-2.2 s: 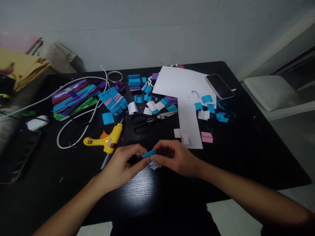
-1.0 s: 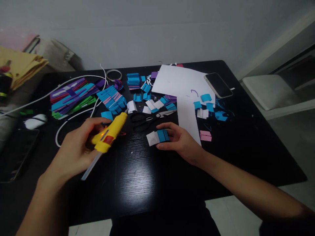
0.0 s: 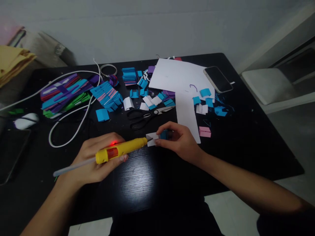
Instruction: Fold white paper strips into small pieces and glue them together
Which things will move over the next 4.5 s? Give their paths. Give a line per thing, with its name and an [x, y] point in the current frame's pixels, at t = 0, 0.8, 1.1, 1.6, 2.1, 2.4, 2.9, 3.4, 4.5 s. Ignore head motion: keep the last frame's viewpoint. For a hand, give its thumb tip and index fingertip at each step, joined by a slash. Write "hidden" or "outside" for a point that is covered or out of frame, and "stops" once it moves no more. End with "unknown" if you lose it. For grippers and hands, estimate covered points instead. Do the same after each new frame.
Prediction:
yellow hot glue gun: [118, 150] [122, 148] [119, 145] [121, 150] [123, 151] [123, 151] [115, 147] [106, 137] [110, 138]
blue and white folded paper piece: [157, 137] [156, 139] [158, 136] [158, 137] [155, 138] [155, 138] [159, 134] [153, 146] [153, 146]
pink folded paper piece: [205, 132] [205, 132] [205, 132] [205, 132] [205, 132] [205, 132] [205, 132] [205, 132] [211, 136]
left hand: [125, 154]/[128, 148] [129, 151]/[124, 154] [126, 148]/[119, 153] [128, 154]/[127, 152] [129, 153]/[126, 155] [129, 154]/[123, 157] [121, 151]/[122, 149] [94, 146]/[100, 139] [107, 135]/[110, 129]
right hand: [154, 142]/[157, 135] [152, 146]/[154, 134] [155, 142]/[156, 130] [154, 145]/[153, 130] [157, 144]/[151, 131] [160, 140]/[152, 130] [163, 135]/[156, 126] [157, 145]/[148, 139] [208, 138]/[214, 134]

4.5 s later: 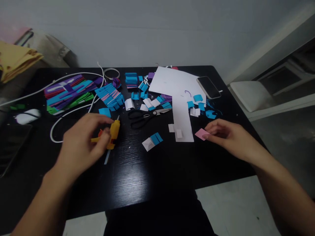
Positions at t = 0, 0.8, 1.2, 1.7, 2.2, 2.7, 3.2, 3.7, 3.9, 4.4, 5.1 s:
blue and white folded paper piece: [153, 142] [153, 141] [153, 141] [153, 140] [153, 140] [154, 141] [156, 143] [156, 146] stops
pink folded paper piece: [202, 134] [145, 142] [148, 144] [150, 144] [152, 142] [152, 142] [149, 144] [150, 146] stops
left hand: [111, 130]/[114, 125] [146, 148]/[147, 144] [148, 151]/[149, 147] [150, 150]/[152, 145] [149, 150]/[151, 146] [149, 151]/[152, 148] [150, 150]/[150, 138] [150, 151]/[151, 145] [151, 152]/[153, 146] [149, 150]/[153, 148] [150, 150]/[152, 150]
right hand: [200, 135]/[205, 133] [158, 145]/[154, 143] [159, 146]/[152, 145] [158, 148]/[152, 146] [159, 147]/[152, 145] [159, 143]/[154, 142] [159, 144]/[152, 138] [154, 150]/[152, 145] [155, 149]/[153, 147] stops

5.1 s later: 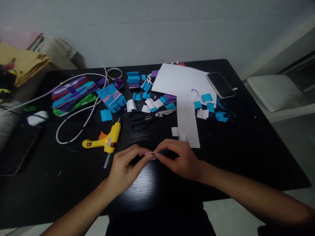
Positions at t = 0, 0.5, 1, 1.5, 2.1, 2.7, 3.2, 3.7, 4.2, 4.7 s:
blue and white folded paper piece: [157, 153] [159, 151] [159, 149] [158, 149] [155, 151] [149, 149] [156, 150] [155, 151] stops
pink folded paper piece: [150, 155] [150, 152] [150, 151] [147, 152] [144, 154] [137, 153] [146, 152] stops
left hand: [150, 156]/[152, 156] [151, 155]/[152, 153] [150, 154]/[150, 155] [149, 152]/[148, 156] [151, 155]/[152, 155] [145, 150]/[145, 153] [150, 155]/[151, 152] [148, 152]/[152, 152] [147, 152]/[150, 150] [149, 152]/[149, 154]
right hand: [155, 156]/[154, 155] [153, 156]/[153, 151] [154, 155]/[154, 149] [153, 155]/[153, 150] [153, 156]/[152, 152] [186, 116]/[185, 110] [155, 152]/[154, 150] stops

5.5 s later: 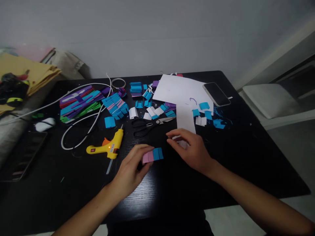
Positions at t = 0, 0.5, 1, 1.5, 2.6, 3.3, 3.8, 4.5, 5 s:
blue and white folded paper piece: [156, 155] [157, 157] [157, 157] [157, 157] [164, 145] [166, 147] stops
pink folded paper piece: [148, 157] [149, 161] [149, 161] [149, 161] [158, 152] hidden hidden hidden hidden
wide white paper strip: [186, 125] [186, 125] [186, 125] [186, 125] [224, 103] [148, 155] [151, 156] stops
left hand: [150, 161]/[155, 150] [152, 165]/[154, 156] [131, 166]/[133, 185] [145, 171]/[150, 175] [156, 169]/[165, 154] [151, 149]/[152, 153] [153, 151]/[155, 154] [154, 152]/[156, 155] [153, 150]/[153, 155]
right hand: [169, 139]/[167, 135] [172, 137]/[167, 132] [197, 124]/[194, 118] [187, 127]/[189, 117] [243, 97]/[251, 82] [194, 107]/[194, 109] [164, 137]/[163, 139] [161, 139]/[163, 142] [178, 120]/[178, 116]

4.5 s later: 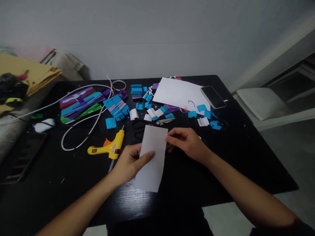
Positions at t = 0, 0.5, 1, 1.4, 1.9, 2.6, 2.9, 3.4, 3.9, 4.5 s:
blue and white folded paper piece: [167, 147] [167, 147] [166, 145] [165, 144] [180, 131] stops
pink folded paper piece: hidden hidden hidden [161, 147] [173, 132] stops
wide white paper strip: [152, 158] [151, 157] [148, 160] [134, 153] [143, 164] [151, 172] [145, 180] [140, 177] [143, 185] [146, 185]
small white folded paper piece: [174, 142] [174, 142] [174, 136] [174, 133] [187, 127] stops
left hand: [156, 151]/[157, 155] [154, 150]/[154, 155] [145, 144]/[149, 155] [133, 145]/[137, 144] [148, 154]/[151, 154] [149, 145]/[161, 149] [156, 153]/[163, 153] [162, 154]/[157, 160] [156, 150]/[156, 152] [147, 144]/[148, 151]
right hand: [163, 139]/[164, 142] [177, 122]/[177, 118] [158, 149]/[163, 153] [160, 150]/[154, 147] [165, 134]/[160, 143] [158, 148]/[161, 149] [157, 151]/[159, 148] [161, 148]/[159, 150] [157, 152]/[159, 152] [156, 153]/[159, 157]

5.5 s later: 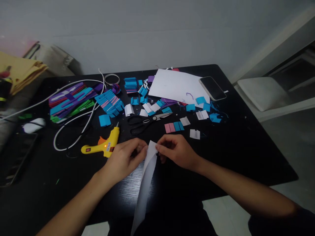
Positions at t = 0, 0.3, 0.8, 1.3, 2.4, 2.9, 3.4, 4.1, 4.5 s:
wide white paper strip: [145, 184] [147, 182] [144, 183] [134, 183] [129, 181] [130, 182] [130, 179] [129, 184] [123, 189]
left hand: [147, 148]/[146, 150] [138, 142]/[138, 147] [149, 141]/[152, 138] [155, 149]/[152, 154] [156, 152]/[154, 153] [154, 149]/[152, 154] [152, 146]/[151, 155] [153, 145]/[151, 153] [151, 146]/[150, 152]
right hand: [152, 149]/[157, 151] [152, 148]/[157, 150] [153, 150]/[156, 150] [153, 148]/[155, 150] [152, 147]/[154, 149] [152, 146]/[154, 149] [151, 149]/[155, 150] [151, 157]/[154, 153] [153, 156]/[151, 146]

